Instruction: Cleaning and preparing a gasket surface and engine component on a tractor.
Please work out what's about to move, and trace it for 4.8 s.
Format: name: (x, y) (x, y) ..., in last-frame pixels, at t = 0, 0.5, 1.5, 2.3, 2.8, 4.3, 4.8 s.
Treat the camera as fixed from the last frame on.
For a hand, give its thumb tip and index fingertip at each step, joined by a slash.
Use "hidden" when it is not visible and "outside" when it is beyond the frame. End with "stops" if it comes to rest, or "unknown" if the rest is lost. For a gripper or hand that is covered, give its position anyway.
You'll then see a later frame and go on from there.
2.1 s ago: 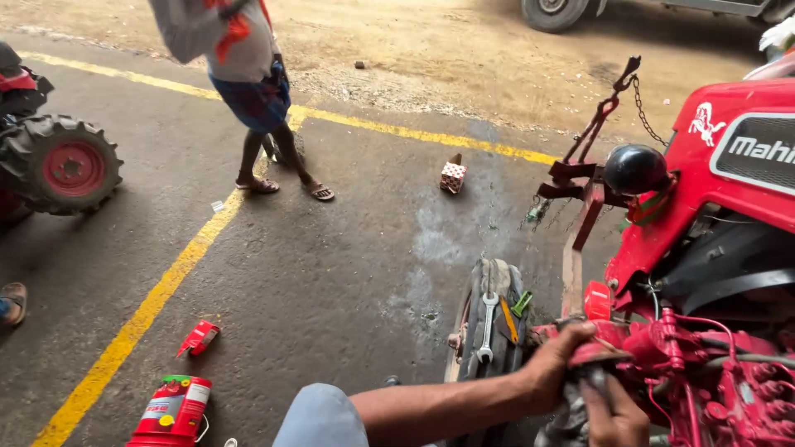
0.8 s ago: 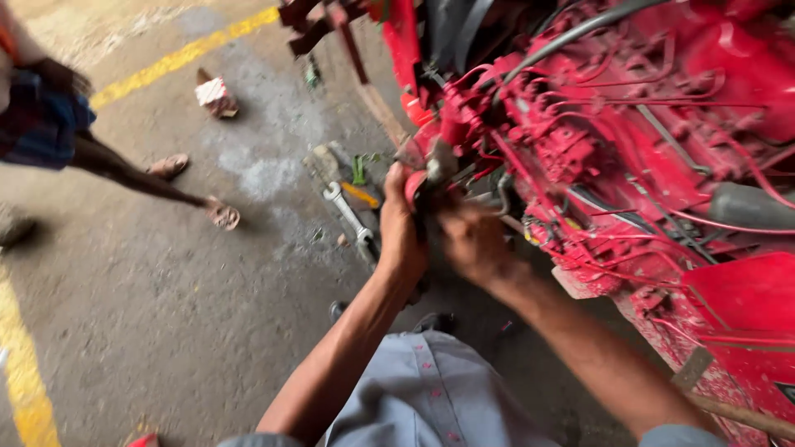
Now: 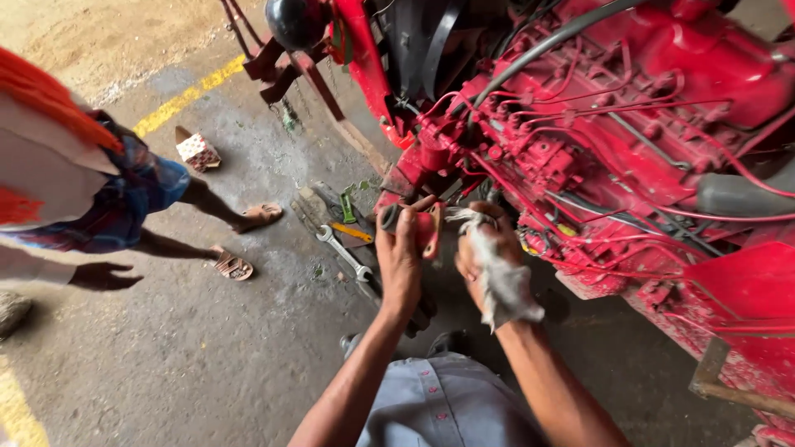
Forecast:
red flanged pipe housing: (416, 228) (378, 211) (321, 248) (338, 237) (359, 232) (375, 149) (418, 216)
off-white cloth rag: (499, 276) (434, 192) (365, 209) (335, 230) stops
crumpled black wad: hidden hidden hidden hidden hidden (412, 104) (406, 186)
left hand: (407, 212)/(421, 211) (352, 195)/(380, 190) (298, 226)/(327, 234) (319, 222)/(341, 225) (341, 212)/(357, 211) (358, 133)/(382, 124) (409, 200)/(422, 188)
right hand: (460, 232)/(449, 220) (461, 172)/(459, 158) (367, 212)/(379, 199) (431, 121)/(435, 123) outside (440, 90)/(432, 79) (422, 186)/(404, 187)

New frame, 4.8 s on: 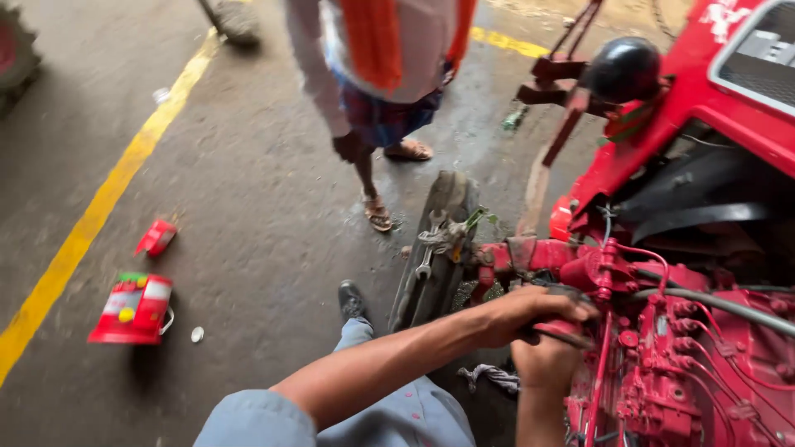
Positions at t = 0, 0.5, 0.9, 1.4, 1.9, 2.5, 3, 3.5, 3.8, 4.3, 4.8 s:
red flanged pipe housing: (562, 330) (441, 329) (335, 361) (251, 391) (254, 354) (284, 309) (288, 296) (301, 317) (293, 335) (316, 345) (345, 396)
crumpled black wad: (569, 296) (476, 288) (386, 290) (286, 317) (368, 241) (469, 177) hidden hidden hidden hidden hidden
left hand: (575, 313)/(592, 317) (453, 327)/(457, 327) (342, 357)/(347, 336) (251, 386)/(259, 350) (243, 340)/(259, 323) (275, 295)/(287, 289) (272, 278)/(289, 270) (268, 297)/(288, 294) (259, 315)/(285, 313) (280, 342)/(322, 324) (322, 372)/(360, 378)
right hand: (580, 312)/(568, 295) (469, 292)/(454, 287) (392, 275)/(375, 267) (282, 304)/(272, 298) (366, 219)/(359, 225) (462, 173)/(471, 161) (500, 144)/(489, 137) unknown

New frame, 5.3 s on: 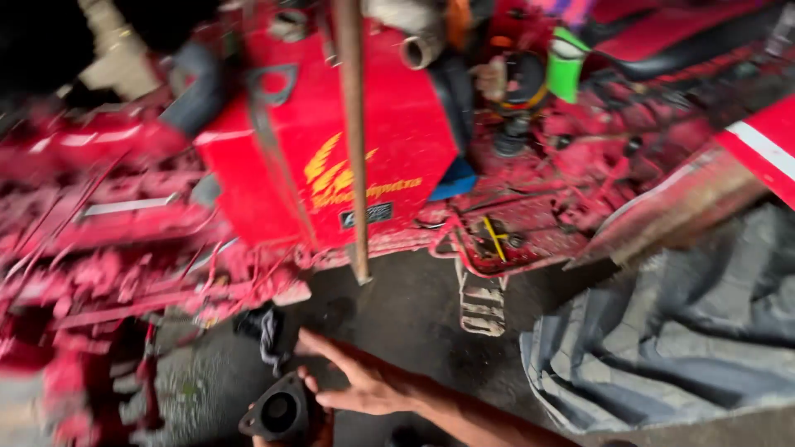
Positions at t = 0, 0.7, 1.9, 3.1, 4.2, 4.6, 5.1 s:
red flanged pipe housing: (281, 411) (272, 366) (298, 387) outside outside outside outside
gray triangular gasket: (273, 84) (307, 149) (324, 349) outside outside outside outside
left hand: (251, 397)/(291, 372) (247, 355)/(290, 338) (253, 407)/(287, 364) outside outside outside outside
right hand: (318, 387)/(302, 339) (326, 181)/(328, 156) (362, 329)/(360, 319) outside outside outside outside

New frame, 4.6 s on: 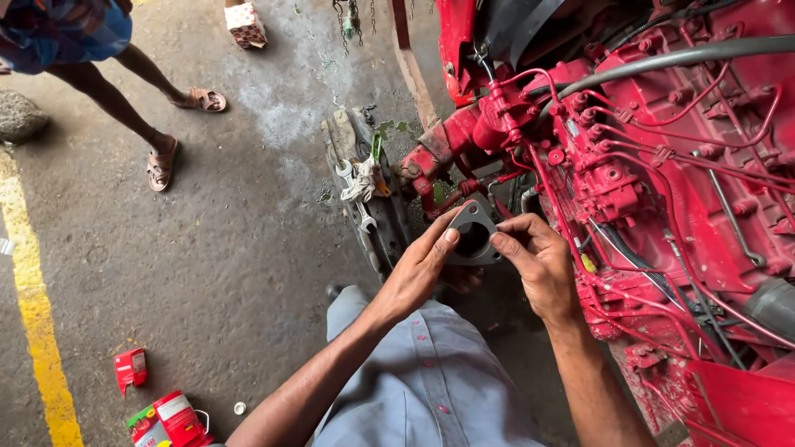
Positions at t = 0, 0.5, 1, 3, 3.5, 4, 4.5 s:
red flanged pipe housing: (470, 237) (443, 190) (442, 176) (382, 249) (371, 252) (384, 181) (329, 144)
gray triangular gasket: (470, 233) (445, 188) (444, 173) (383, 242) (377, 251) (398, 169) (337, 133)
left hand: (452, 229)/(468, 205) (428, 171)/(450, 170) (431, 148)/(455, 155) (374, 241)/(370, 235) (370, 243)/(366, 234) (370, 175)/(387, 162) (315, 137)/(326, 132)
right hand: (496, 237)/(498, 230) (478, 199)/(478, 193) (459, 195)/(461, 176) unknown

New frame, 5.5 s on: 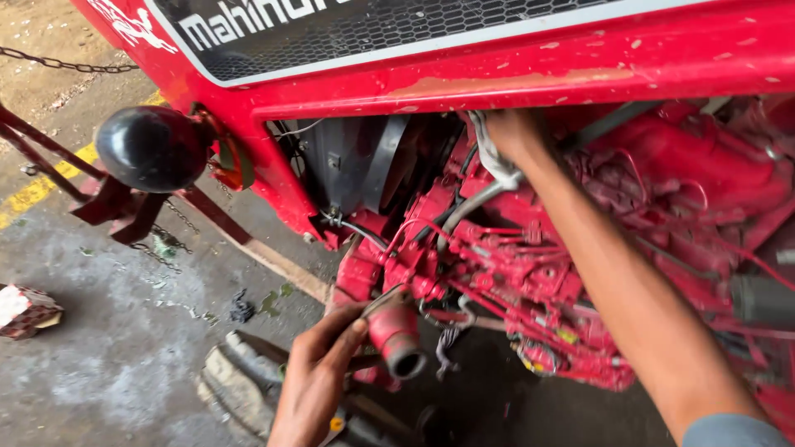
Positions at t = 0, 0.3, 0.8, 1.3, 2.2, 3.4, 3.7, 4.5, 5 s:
red flanged pipe housing: (395, 333) (439, 323) (414, 322) (408, 325) (401, 325) (400, 326) (405, 325) (400, 328) (388, 327)
off-white cloth rag: (493, 155) hidden hidden hidden (480, 123) (462, 160) (457, 136) (477, 142) (448, 200)
gray triangular gasket: (383, 300) (425, 294) (401, 294) (394, 296) (388, 296) (387, 296) (392, 295) (388, 297) (374, 298)
left hand: (357, 327)/(365, 312) (405, 312)/(412, 301) (380, 313)/(392, 301) (373, 316)/(384, 305) (368, 320)/(373, 305) (366, 318)/(375, 304) (369, 317)/(378, 303) (365, 319)/(374, 306) (351, 321)/(362, 308)
right hand: (487, 114)/(481, 99) (459, 124)/(455, 100) (478, 152)/(473, 144) (461, 124)/(454, 108) (465, 110)/(464, 99) (474, 143)/(473, 140) (469, 142)/(465, 127) (477, 105)/(472, 85) (472, 135)/(465, 113)

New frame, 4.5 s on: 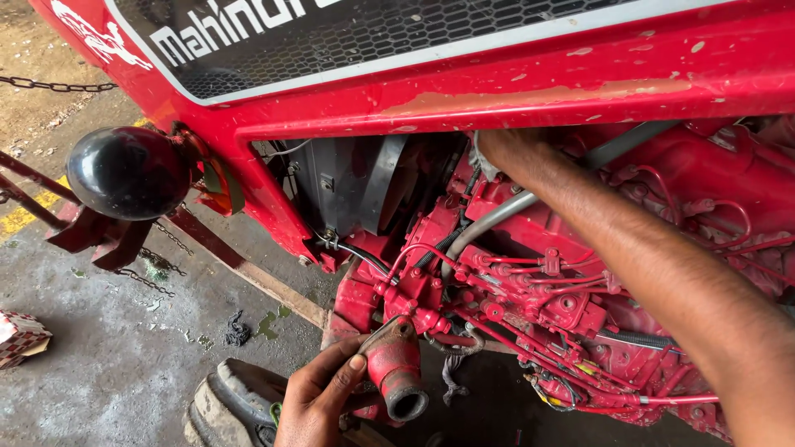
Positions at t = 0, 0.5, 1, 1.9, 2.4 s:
red flanged pipe housing: (395, 368) (381, 367) (362, 374) (478, 350) (507, 148)
off-white cloth rag: (482, 159) (451, 221) (416, 290) (429, 283) (429, 283)
gray triangular gasket: (383, 333) (367, 334) (342, 342) (458, 317) hidden
left hand: (355, 359)/(367, 341) (340, 361)/(354, 343) (320, 374)/(337, 353) (435, 344)/(447, 323) (472, 153)/(482, 155)
right hand: (482, 119)/(477, 97) (476, 151)/(468, 127) (429, 282)/(420, 267) (471, 426)/(500, 303) (505, 185)/(502, 151)

